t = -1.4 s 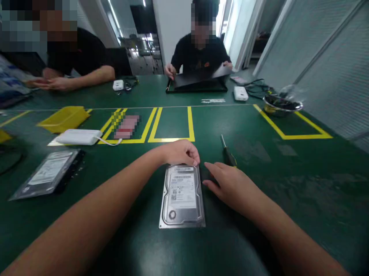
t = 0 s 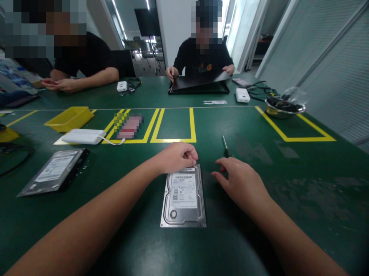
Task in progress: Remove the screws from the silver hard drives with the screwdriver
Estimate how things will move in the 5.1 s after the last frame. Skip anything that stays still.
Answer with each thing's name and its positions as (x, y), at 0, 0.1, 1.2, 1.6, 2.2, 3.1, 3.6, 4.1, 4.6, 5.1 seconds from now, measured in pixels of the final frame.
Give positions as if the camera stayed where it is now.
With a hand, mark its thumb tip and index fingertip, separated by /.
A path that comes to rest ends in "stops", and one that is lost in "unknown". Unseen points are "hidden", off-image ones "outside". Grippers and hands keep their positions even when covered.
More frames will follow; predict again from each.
black and yellow screwdriver: (227, 153) (227, 153) (225, 152) (229, 142) (220, 115) (203, 133) (201, 136) stops
left hand: (195, 163)/(197, 162) (194, 161)/(195, 162) (195, 174)/(200, 169) stops
right hand: (217, 172)/(216, 165) (218, 171)/(218, 165) (230, 160)/(231, 157) (238, 133)/(240, 131) (235, 102)/(229, 102) (205, 128)/(203, 127) (202, 129)/(202, 129) (203, 131)/(198, 129) (204, 133)/(198, 131) (207, 133)/(194, 126)

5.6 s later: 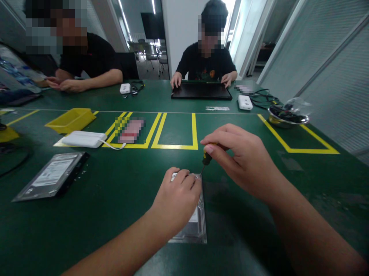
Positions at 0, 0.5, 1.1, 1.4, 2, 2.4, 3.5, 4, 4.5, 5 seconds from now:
left hand: (200, 189)/(201, 183) (209, 202)/(207, 206) (212, 205)/(209, 205) (211, 205)/(205, 204) stops
right hand: (207, 148)/(202, 147) (210, 155)/(199, 152) (206, 155)/(200, 154) (207, 153)/(201, 148) (208, 149)/(209, 149) (211, 148)/(210, 148) (210, 151)/(210, 147) (214, 153)/(206, 152) (210, 151)/(208, 154) (210, 151)/(208, 151)

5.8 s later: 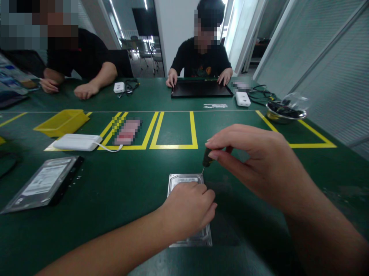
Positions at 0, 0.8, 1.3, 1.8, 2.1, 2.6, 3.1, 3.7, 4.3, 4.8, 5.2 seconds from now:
right hand: (215, 153)/(209, 152) (217, 150)/(213, 148) (224, 150)/(209, 147) (218, 150)/(206, 145) (221, 150)/(206, 147) (204, 153)/(211, 151) (203, 149)/(216, 153) (213, 145)/(207, 134) (223, 148)/(207, 142) (223, 154)/(205, 150) (221, 153)/(205, 148)

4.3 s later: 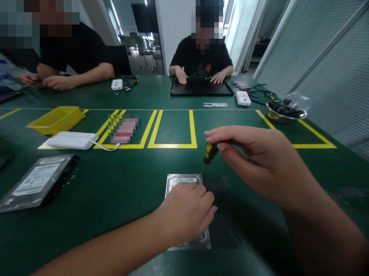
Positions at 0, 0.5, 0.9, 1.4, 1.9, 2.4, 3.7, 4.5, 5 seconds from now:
black and yellow screwdriver: (209, 155) (207, 158) (207, 158) (207, 162) (207, 158) (207, 156) (204, 158) (261, 175) (255, 171)
right hand: (224, 148)/(207, 142) (224, 154)/(205, 150) (222, 153)/(205, 148) (206, 151)/(206, 147) (215, 150)/(201, 139) (217, 148)/(202, 144) (206, 154)/(198, 140) (268, 195)/(260, 184) (257, 187)/(256, 178)

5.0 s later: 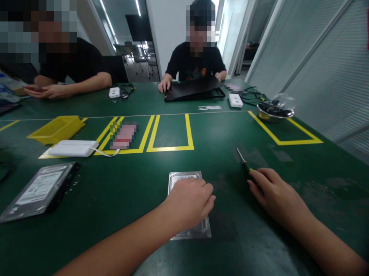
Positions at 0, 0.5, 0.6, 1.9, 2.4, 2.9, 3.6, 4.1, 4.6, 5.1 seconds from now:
left hand: (213, 197)/(206, 198) (217, 191)/(209, 193) (217, 191)/(209, 193) (207, 216)/(211, 208) (178, 190)/(179, 190) (177, 191)/(179, 192) (187, 202)/(188, 201) (178, 194)/(183, 191) (170, 187)/(173, 189) (167, 181)/(170, 183)

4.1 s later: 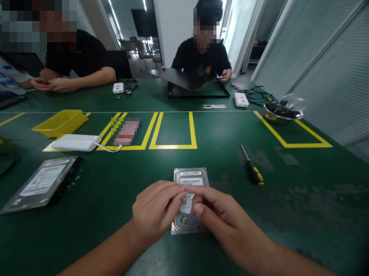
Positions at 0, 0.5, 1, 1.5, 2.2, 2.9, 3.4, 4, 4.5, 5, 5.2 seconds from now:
black and yellow screwdriver: (251, 166) (250, 166) (255, 163) (263, 154) (255, 156) (254, 158) (252, 161) (249, 162) stops
left hand: (181, 194)/(186, 192) (173, 187)/(176, 189) (170, 180)/(173, 182) (170, 181)/(171, 181) (175, 192)/(176, 198) (175, 197)/(177, 202) (174, 197)/(175, 199) stops
right hand: (194, 204)/(181, 197) (256, 179)/(262, 177) (257, 170)/(260, 168) (274, 164)/(270, 157) (271, 169)/(265, 158) (271, 171)/(262, 160) (269, 172)/(260, 161) (267, 174)/(259, 162) stops

